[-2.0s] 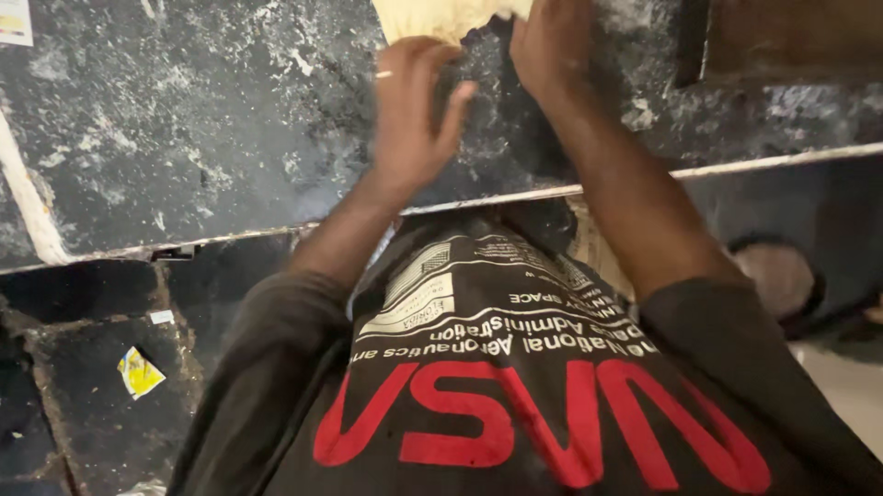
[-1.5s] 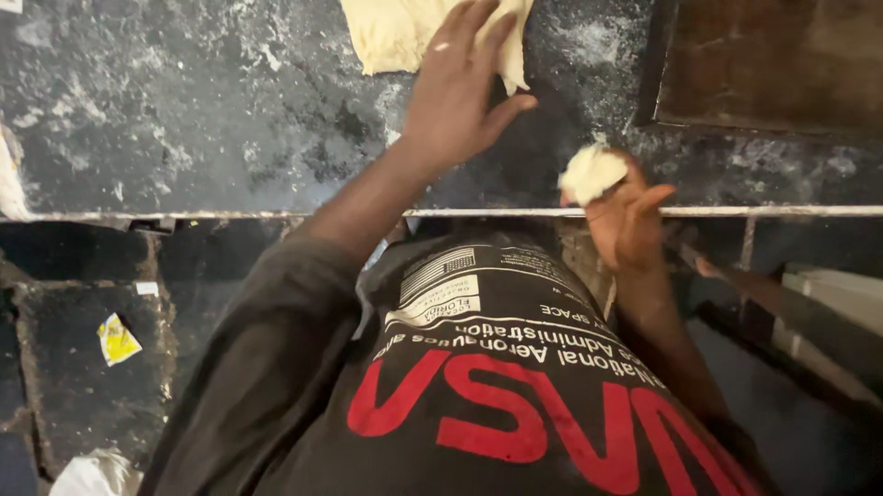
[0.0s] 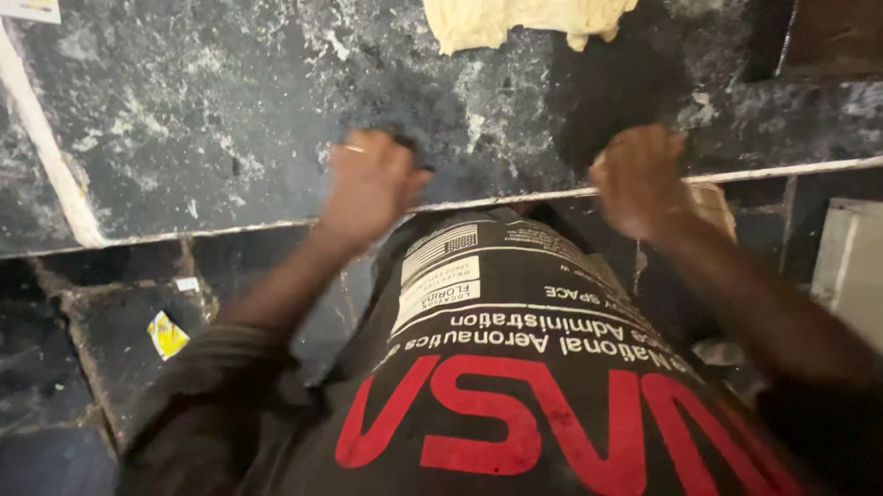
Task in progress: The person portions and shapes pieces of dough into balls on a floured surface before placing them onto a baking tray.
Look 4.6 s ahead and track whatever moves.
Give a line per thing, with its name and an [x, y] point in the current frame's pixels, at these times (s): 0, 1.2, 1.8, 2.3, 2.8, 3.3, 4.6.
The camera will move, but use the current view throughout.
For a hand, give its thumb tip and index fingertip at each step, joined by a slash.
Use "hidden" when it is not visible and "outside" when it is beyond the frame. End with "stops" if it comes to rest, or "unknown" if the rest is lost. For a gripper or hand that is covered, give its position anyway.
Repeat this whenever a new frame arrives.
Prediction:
small dough ball: hidden [573, 33] [537, 172] [665, 95] [750, 71] [700, 36] hidden
small dough ball: hidden hidden [489, 195] [434, 137] [398, 148] [397, 110] hidden
left hand: [431, 164]/[409, 144] [471, 74]/[426, 45] [517, 167]/[533, 122] [458, 135]/[446, 139] [419, 134]/[406, 154] [411, 99]/[392, 109] [439, 87]/[403, 64]
right hand: [592, 151]/[615, 130] [589, 32]/outside [499, 183]/[498, 167] [620, 109]/[642, 98] [763, 26]/[764, 61] [656, 35]/[687, 24] [598, 38]/[621, 48]

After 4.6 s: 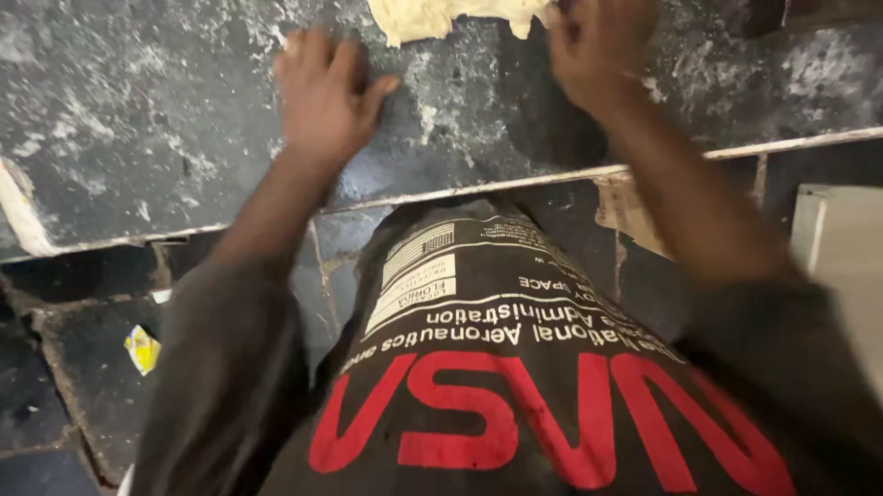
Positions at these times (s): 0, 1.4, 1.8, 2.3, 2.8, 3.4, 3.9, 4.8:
small dough ball: hidden hidden hidden [582, 96] [566, 96] [581, 60] hidden hidden
left hand: [392, 80]/[355, 57] [437, 73]/[414, 58] [422, 63]/[386, 59] [214, 87]/[241, 62] [426, 43]/[410, 6] [392, 67]/[355, 47] [406, 73]/[382, 56] [398, 83]/[360, 78]
right hand: [553, 28]/[577, 38] [522, 62]/[534, 60] [566, 16]/[572, 14] [595, 109]/[625, 63] [547, 96]/[563, 84] [548, 61]/[579, 33] [549, 18]/[563, 17] [575, 13]/[582, 10]

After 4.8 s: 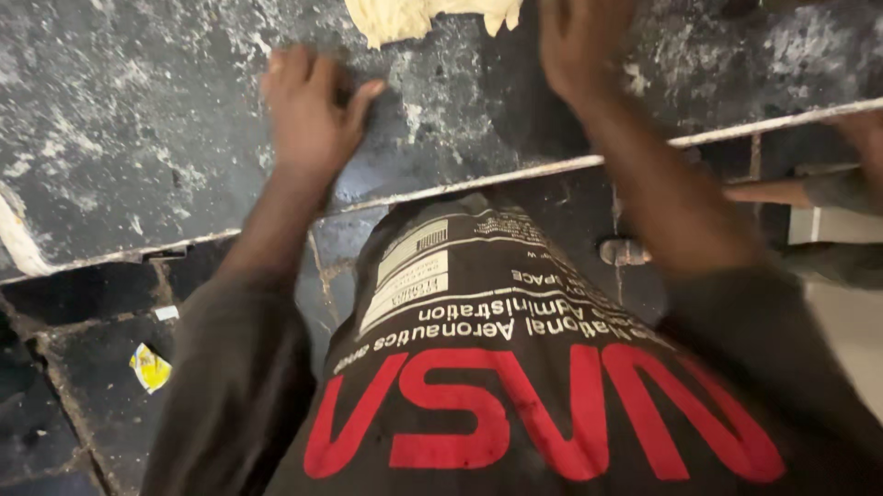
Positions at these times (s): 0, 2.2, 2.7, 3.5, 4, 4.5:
large slab of pale dough: [425, 14] [425, 14] [425, 14] [425, 14] [425, 14] outside
left hand: [376, 86]/[338, 84] [557, 56]/[545, 47] [362, 146]/[365, 146] [186, 119]/[208, 123] [386, 123]/[316, 50] [476, 87]/[461, 63]
right hand: [545, 5]/[553, 2] outside outside [385, 119]/[371, 80] [480, 40]/[486, 15] [539, 89]/[540, 65]

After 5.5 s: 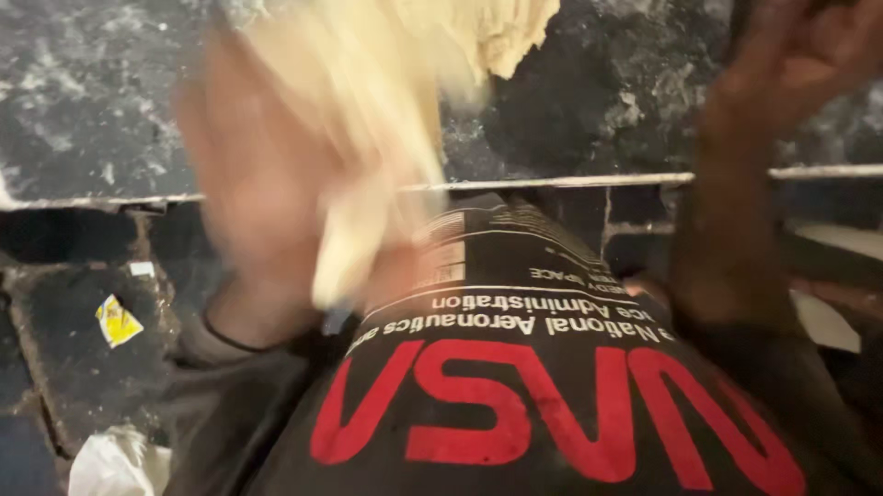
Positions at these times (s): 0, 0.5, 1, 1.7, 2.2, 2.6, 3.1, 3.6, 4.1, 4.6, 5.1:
large slab of pale dough: [393, 76] [439, 10] stops
small dough ball: hidden [568, 105] hidden hidden [550, 121] [550, 121] [537, 113] [524, 105] [511, 97] [527, 100] [543, 104]
small dough ball: hidden hidden hidden hidden [352, 120] [415, 190] [363, 109] hidden hidden hidden hidden
left hand: [473, 93]/[447, 55] [342, 65]/[320, 26] [378, 53]/[339, 35] [397, 111]/[368, 109] [368, 111]/[361, 75] [449, 176]/[466, 168] [374, 101]/[359, 102] [421, 71]/[386, 59] [423, 98]/[399, 88] [396, 127]/[387, 115] [363, 119]/[354, 108]
right hand: [786, 0]/outside [585, 65]/[617, 28] [558, 19]/[577, 31] [553, 148]/[569, 133] [585, 63]/[588, 59] [439, 180]/[437, 165] [501, 78]/[524, 15] [501, 78]/[517, 74] [496, 86]/[507, 82] [504, 137]/[513, 125] [566, 77]/[566, 77]

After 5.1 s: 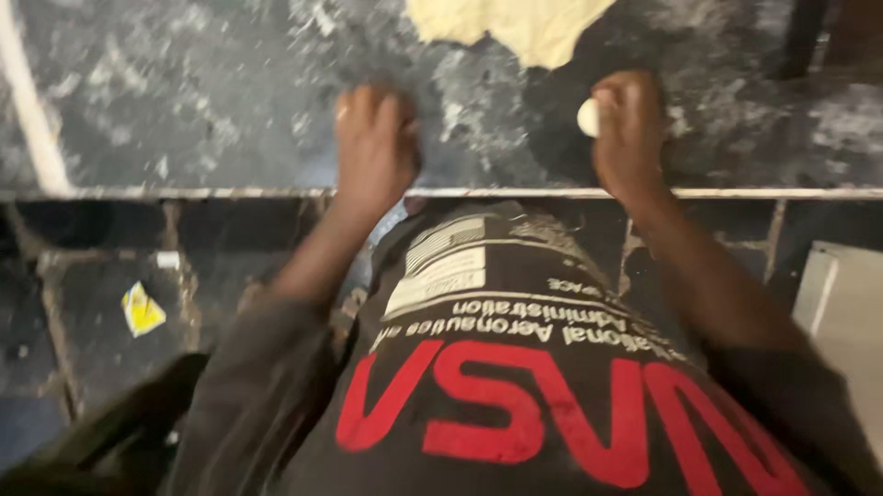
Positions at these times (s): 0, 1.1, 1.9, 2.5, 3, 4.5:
small dough ball: [590, 117] [576, 17] [629, 102] [573, 87] hidden hidden
small dough ball: hidden [414, 112] [361, 134] hidden hidden hidden
left hand: [412, 127]/[405, 115] [429, 108]/[408, 110] [386, 128]/[352, 109] [451, 82]/[431, 74] [464, 86]/[435, 85] [437, 81]/[408, 62]
right hand: [615, 90]/[614, 90] [540, 79]/[566, 9] [617, 83]/[641, 64] [551, 80]/[572, 81] [566, 68]/[569, 70] [577, 63]/[601, 52]

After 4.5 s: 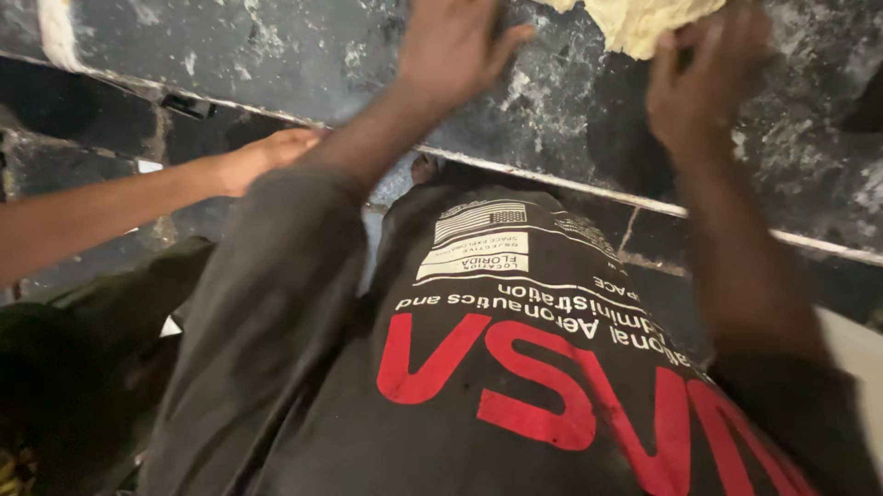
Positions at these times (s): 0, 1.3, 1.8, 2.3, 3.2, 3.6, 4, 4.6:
small dough ball: hidden [659, 132] [689, 166] [683, 150] [672, 122] [828, 132] outside hidden
small dough ball: hidden hidden [489, 130] [498, 130] [516, 129] [655, 179] outside outside
left hand: [522, 42]/[496, 12] [508, 88]/[506, 69] [508, 109]/[496, 98] [521, 129]/[504, 105] [536, 143]/[533, 119] [661, 184]/[653, 163] outside outside
right hand: [665, 60]/[692, 54] [639, 126]/[654, 112] [662, 161]/[691, 134] [660, 137]/[686, 120] [732, 111]/[745, 89] [824, 160]/[868, 127] outside outside

